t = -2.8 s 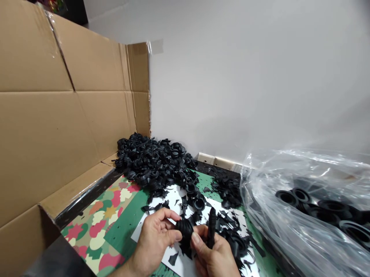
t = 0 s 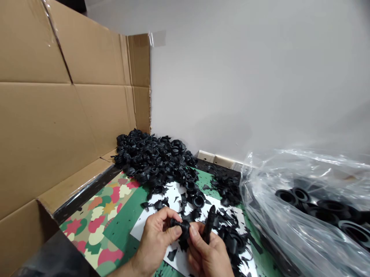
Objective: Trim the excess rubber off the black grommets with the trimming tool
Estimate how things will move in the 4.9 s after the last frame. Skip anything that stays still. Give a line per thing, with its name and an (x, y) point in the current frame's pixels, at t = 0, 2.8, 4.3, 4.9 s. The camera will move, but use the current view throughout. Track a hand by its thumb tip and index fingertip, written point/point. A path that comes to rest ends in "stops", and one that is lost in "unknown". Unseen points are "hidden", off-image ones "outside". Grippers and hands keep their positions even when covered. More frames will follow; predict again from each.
black-handled trimming tool: (209, 225) (240, 244) (220, 254) (234, 227)
black ribbed rubber grommet: (181, 228) (177, 235) stops
left hand: (183, 227)/(181, 223) (182, 235)/(183, 238) (184, 239)/(184, 240) (180, 238)/(184, 235)
right hand: (191, 223)/(191, 233) (208, 229)/(206, 229) (197, 235)/(192, 237) (212, 219)/(210, 222)

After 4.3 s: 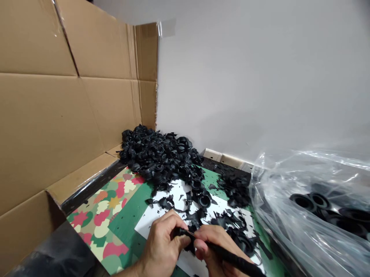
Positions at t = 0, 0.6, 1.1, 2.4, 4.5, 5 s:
black-handled trimming tool: (228, 256) (244, 229) (245, 231) (268, 265) outside (263, 259)
black ribbed rubber grommet: (182, 233) (183, 232) (184, 232) (192, 233) (186, 243) (189, 252)
left hand: (189, 237)/(190, 238) (185, 236)/(189, 233) (182, 236)/(188, 231) (191, 244)/(200, 228) (184, 245)/(193, 246) (192, 260)/(197, 264)
right hand: (204, 235)/(198, 236) (219, 219)/(216, 222) (226, 226)/(216, 232) (233, 247)/(228, 240) (216, 260)/(213, 256) unknown

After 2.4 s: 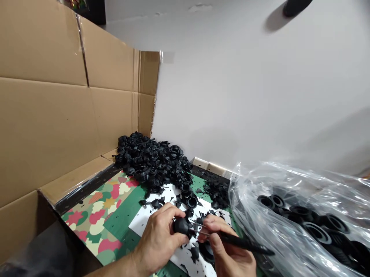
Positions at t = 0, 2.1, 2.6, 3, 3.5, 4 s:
black-handled trimming tool: (236, 242) (221, 253) (234, 241) (242, 234) (222, 233) hidden
black ribbed rubber grommet: (182, 226) (176, 237) (178, 243) (176, 239) (178, 241) (179, 244)
left hand: (180, 236)/(188, 222) (175, 239)/(182, 239) (181, 250)/(185, 252) (176, 244)/(181, 241) (176, 243)/(183, 244) (176, 249)/(183, 253)
right hand: (212, 230)/(210, 228) (200, 243)/(198, 241) unknown

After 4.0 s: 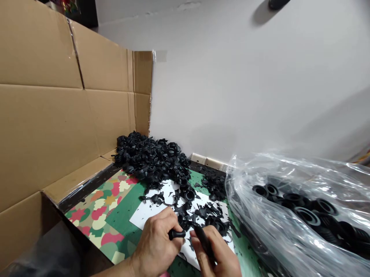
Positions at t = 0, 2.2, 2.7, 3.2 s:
black-handled trimming tool: hidden hidden (258, 241) (254, 249)
black ribbed rubber grommet: (176, 234) (177, 238) (227, 204) (274, 174)

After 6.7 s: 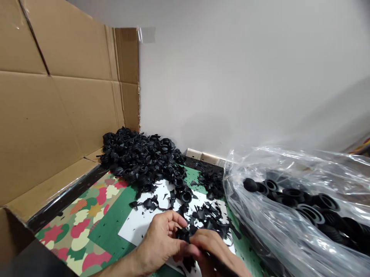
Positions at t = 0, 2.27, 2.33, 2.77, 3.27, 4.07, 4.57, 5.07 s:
black-handled trimming tool: hidden hidden hidden (229, 250) (226, 255) (223, 214) (196, 226) (224, 207)
black ribbed rubber grommet: (184, 235) (185, 229) (185, 229) (187, 230) (186, 236) (181, 224) (179, 231) (186, 229)
left hand: (195, 253)/(185, 228) (188, 238)/(182, 221) (189, 238)/(182, 221) (191, 242)/(183, 223) (194, 248)/(184, 227) (186, 220)/(180, 214) (191, 239)/(194, 232) (192, 243)/(190, 224)

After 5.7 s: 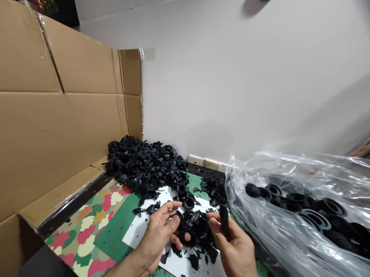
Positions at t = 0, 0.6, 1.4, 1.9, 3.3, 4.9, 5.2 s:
black-handled trimming tool: (224, 223) (190, 231) (230, 213) (227, 222) (243, 215) hidden (232, 217)
black ribbed rubber grommet: (179, 225) (175, 229) (185, 228) (182, 223) (186, 233) (186, 239) (184, 235)
left hand: (184, 214)/(181, 206) (177, 209)/(182, 230) (181, 223)/(184, 229) (181, 212)/(188, 214) (187, 222)/(192, 233) (187, 223)/(189, 241) (185, 222)/(190, 238)
right hand: (209, 218)/(206, 219) (183, 226)/(180, 228) (213, 208)/(211, 211) (207, 216)/(205, 222) (222, 207)/(221, 217) unknown

